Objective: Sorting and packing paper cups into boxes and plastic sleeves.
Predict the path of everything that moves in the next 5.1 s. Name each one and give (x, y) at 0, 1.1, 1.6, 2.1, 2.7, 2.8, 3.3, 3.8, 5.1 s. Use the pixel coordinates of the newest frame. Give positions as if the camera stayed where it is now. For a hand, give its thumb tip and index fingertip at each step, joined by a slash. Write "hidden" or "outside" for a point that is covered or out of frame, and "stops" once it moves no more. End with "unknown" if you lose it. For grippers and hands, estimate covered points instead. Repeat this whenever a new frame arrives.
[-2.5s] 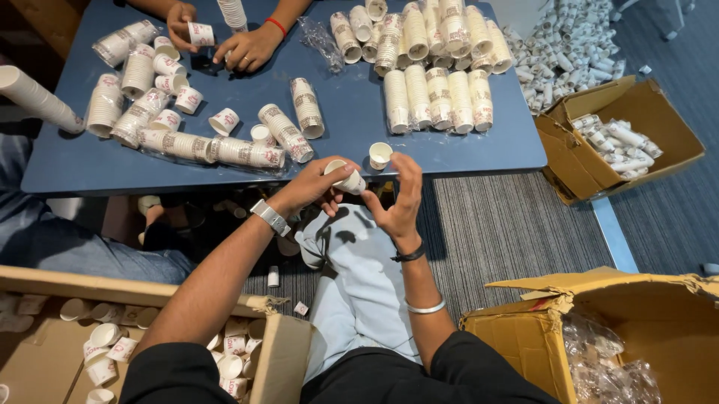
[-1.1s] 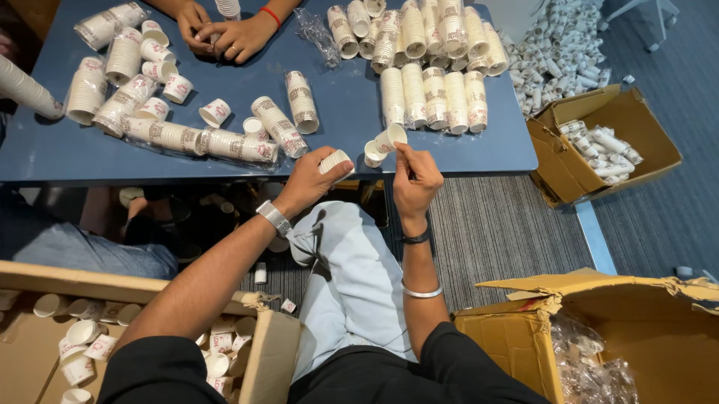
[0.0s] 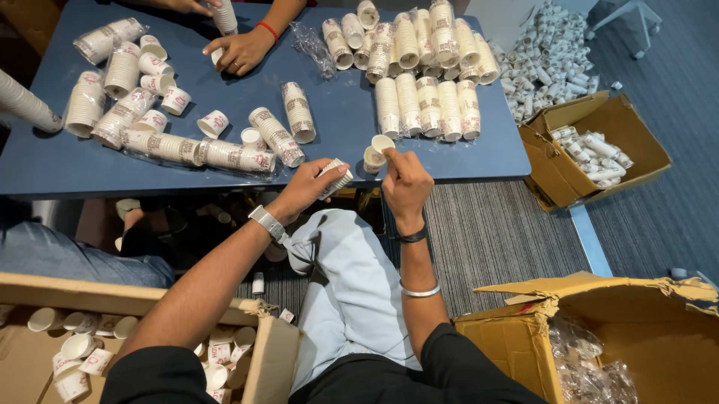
left hand: (344, 168)/(348, 175) (347, 171)/(352, 171) (343, 165)/(349, 164) (344, 169)/(350, 166) (343, 166)/(351, 165) (342, 166)/(351, 163) stops
right hand: (391, 159)/(387, 148) (389, 148)/(388, 145) (354, 177)/(354, 173) (363, 174)/(362, 172) (375, 162)/(374, 157) (368, 166)/(366, 160) (379, 160)/(380, 153) (373, 164)/(370, 158) (355, 169)/(354, 162)

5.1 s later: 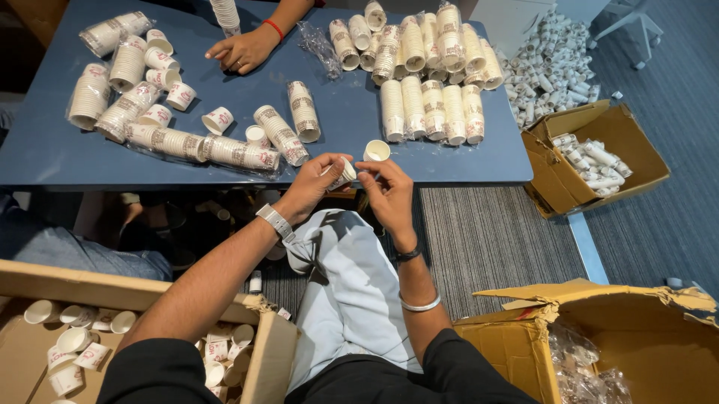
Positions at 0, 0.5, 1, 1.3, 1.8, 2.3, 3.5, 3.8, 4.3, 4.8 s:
left hand: (339, 159)/(352, 162) (339, 160)/(345, 158) (337, 160)/(345, 159) (342, 160)/(350, 159) (336, 161)/(344, 159) (335, 159)/(347, 157) (295, 240)/(278, 194) (130, 326)/(60, 297) outside (177, 383)/(112, 384)
right hand: (360, 171)/(360, 164) (390, 151)/(391, 146) (379, 161)/(376, 148) (353, 179)/(352, 173) (386, 149)/(386, 141) (346, 184)/(346, 172) (325, 213)/(322, 206) (293, 245)/(289, 236) (274, 252)/(276, 250) (273, 257)/(271, 256)

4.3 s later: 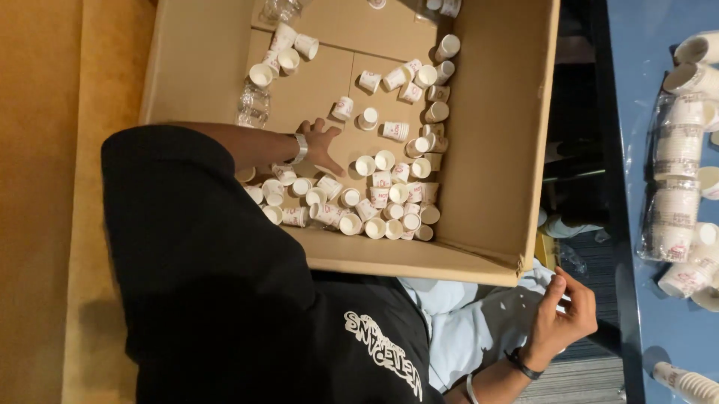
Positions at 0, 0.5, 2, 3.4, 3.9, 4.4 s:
few nested paper cups: hidden hidden (421, 125) outside outside outside
left hand: (339, 179)/(330, 131) (405, 164)/(409, 110) (425, 141)/(426, 122) outside outside outside
right hand: (559, 273)/(558, 272) (553, 271)/(549, 266) (541, 266)/(540, 260) outside outside outside

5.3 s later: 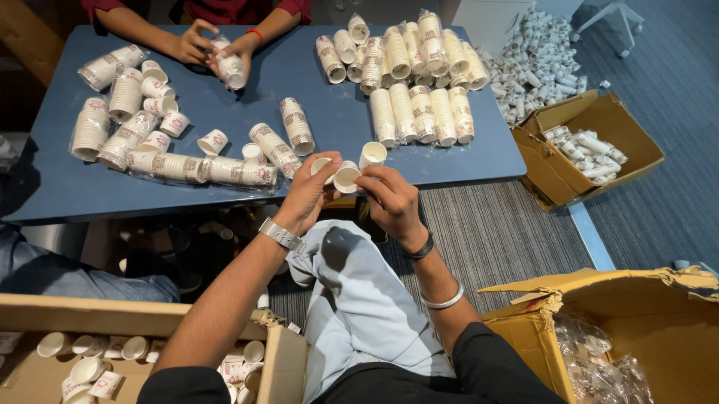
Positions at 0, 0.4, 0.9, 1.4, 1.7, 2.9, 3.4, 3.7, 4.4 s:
white paper cup with red print: (347, 177) (390, 139) (370, 155) hidden hidden hidden hidden hidden hidden
few nested paper cups: (322, 169) (328, 176) (329, 178) (330, 176) (336, 173) (343, 166) (345, 166) stops
left hand: (334, 162)/(336, 159) (339, 164)/(343, 166) (343, 165)/(345, 169) (312, 149)/(343, 163) (322, 155)/(345, 155) (344, 165)/(346, 163) stops
right hand: (362, 186)/(359, 178) (398, 154)/(399, 146) (386, 158)/(380, 144) (357, 185)/(366, 147) (351, 193)/(348, 172) (383, 150)/(381, 142) (363, 176)/(359, 162) (363, 173)/(360, 171) (375, 160)/(373, 156)

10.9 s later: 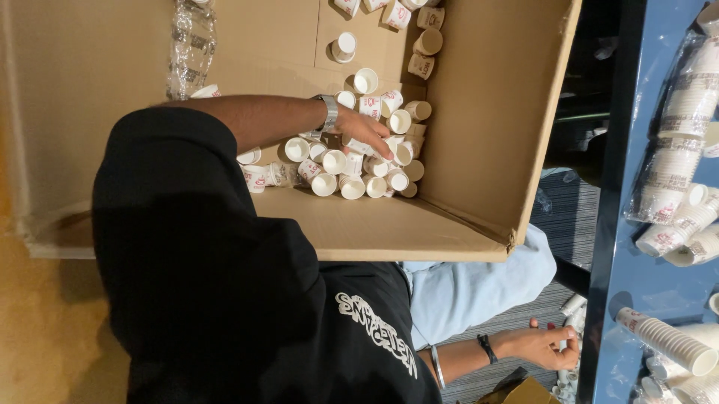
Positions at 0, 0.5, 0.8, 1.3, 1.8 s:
handful of loose paper cups: (362, 146) (364, 143) (366, 143) (373, 144) (385, 130)
left hand: (387, 158)/(381, 154) (388, 153)/(382, 149) (393, 149)/(391, 148) (403, 148)/(401, 144) (409, 128)/(406, 136)

